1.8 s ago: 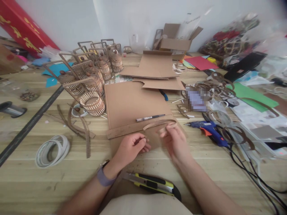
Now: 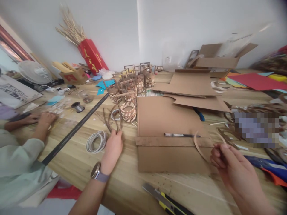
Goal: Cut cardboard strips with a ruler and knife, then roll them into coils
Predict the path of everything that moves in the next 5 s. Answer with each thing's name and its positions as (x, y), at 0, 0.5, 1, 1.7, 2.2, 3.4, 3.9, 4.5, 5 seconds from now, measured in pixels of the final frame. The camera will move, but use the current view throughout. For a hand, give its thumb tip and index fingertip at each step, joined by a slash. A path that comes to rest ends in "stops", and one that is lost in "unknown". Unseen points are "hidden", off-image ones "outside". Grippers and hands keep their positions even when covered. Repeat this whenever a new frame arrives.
curled thin cardboard strip: (200, 153) (198, 151) (257, 137) (232, 134) (232, 134) hidden hidden hidden hidden
long layered cardboard strip: hidden hidden hidden (110, 119) (103, 128) (196, 146) (193, 136) (170, 126) (163, 120)
curved dark cardboard strip: (121, 118) (125, 127) (126, 130) stops
bent brown cardboard strip: (128, 139) (128, 139) (128, 139) (117, 140) (120, 143) (116, 132) stops
left hand: (117, 139)/(122, 135) (114, 130)/(116, 128) (117, 132)/(118, 135) (112, 134)/(116, 138) (111, 133)/(115, 129) (183, 170)/(180, 165) (183, 181)/(183, 172) (179, 158)/(173, 153) (177, 156)/(172, 154)
right hand: (217, 144)/(213, 147) (216, 143)/(216, 151) (242, 146)/(245, 140) (230, 146)/(227, 143) (223, 146)/(218, 144) (195, 149)/(184, 150) (188, 149)/(188, 142) (178, 165)/(176, 169) (178, 168)/(176, 171)

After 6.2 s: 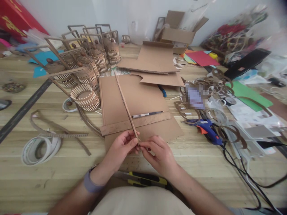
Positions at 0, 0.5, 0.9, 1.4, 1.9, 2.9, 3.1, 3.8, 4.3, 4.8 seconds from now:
long layered cardboard strip: (126, 108) (136, 112) (139, 113) (154, 119) (152, 119) (131, 113) (130, 114) (134, 114) stops
left hand: (141, 138)/(139, 134) (144, 139)/(143, 135) (142, 146)/(142, 153) (139, 147)/(142, 153) (140, 150)/(140, 156) (137, 148)/(136, 156) (137, 148)/(136, 156) (138, 148)/(137, 156) (136, 149)/(134, 157) (136, 146)/(136, 155)
right hand: (143, 146)/(139, 146) (144, 146)/(144, 151) (146, 143)/(146, 147) (144, 145)/(143, 149) (144, 149)/(142, 153) (143, 146)/(141, 148) (143, 146)/(142, 150) (144, 146)/(143, 150) (143, 147)/(142, 151) (140, 149)/(140, 147)

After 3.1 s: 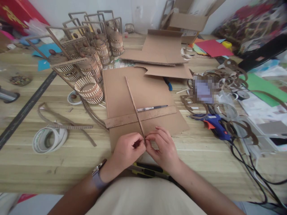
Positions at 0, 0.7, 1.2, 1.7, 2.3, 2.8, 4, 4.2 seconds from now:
long layered cardboard strip: (135, 107) (139, 107) (139, 107) (137, 107) (136, 106) (147, 107) (145, 107) (145, 107)

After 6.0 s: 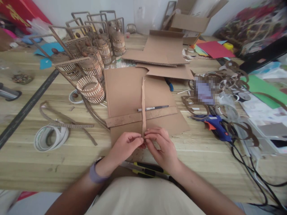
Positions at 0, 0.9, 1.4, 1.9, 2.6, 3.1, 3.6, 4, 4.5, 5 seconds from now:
long layered cardboard strip: (143, 107) (143, 108) (142, 107) (146, 107) (149, 110) (147, 110) (149, 113) (150, 116) (143, 113) (144, 116)
left hand: (143, 139)/(144, 148) (146, 138)/(147, 149) (144, 137)/(144, 145) (142, 139)/(140, 149) (144, 138)/(149, 141) (145, 136)/(150, 136) (144, 138)/(152, 134) stops
right hand: (148, 138)/(145, 140) (149, 138)/(147, 140) (149, 138)/(146, 140) (152, 135)/(149, 138) (152, 135)/(149, 137) (151, 136)/(147, 138) (154, 133)/(152, 136) (155, 134)/(153, 138) (152, 140)/(148, 143) (156, 136)/(151, 136)

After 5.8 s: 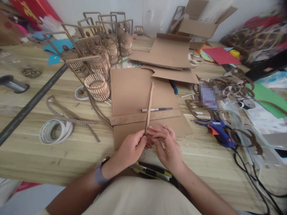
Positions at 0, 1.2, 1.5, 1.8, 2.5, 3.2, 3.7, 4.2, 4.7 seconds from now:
long layered cardboard strip: (148, 118) (151, 119) (150, 121) (151, 124) (149, 127) (149, 128) stops
right hand: (153, 137)/(152, 138) (156, 139)/(155, 136) (154, 137)/(150, 137) (158, 136)/(153, 133) (156, 137)/(151, 134) (153, 137)/(149, 134) (158, 134)/(153, 133) (160, 133)/(155, 130) (157, 134)/(152, 133)

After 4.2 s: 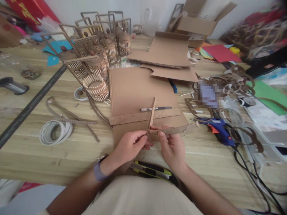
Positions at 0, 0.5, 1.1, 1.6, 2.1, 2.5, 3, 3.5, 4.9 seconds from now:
long layered cardboard strip: (149, 128) (149, 130) (148, 130) (162, 91) (158, 93) (150, 93) (150, 108) (144, 105) (142, 106)
left hand: (148, 136)/(154, 140) (148, 136)/(156, 135) (150, 138)/(154, 134) (120, 118)/(140, 125) (154, 136)/(155, 133) (159, 141)/(154, 138) (158, 138)/(151, 144) (155, 132)/(148, 136) (152, 131)/(146, 135)
right hand: (159, 132)/(154, 130) (156, 133)/(151, 132) (156, 136)/(154, 133) (174, 120)/(168, 118) (160, 127)/(154, 123) (158, 130)/(157, 130) (156, 130)/(157, 127) (154, 140)/(154, 141) (152, 141)/(152, 140)

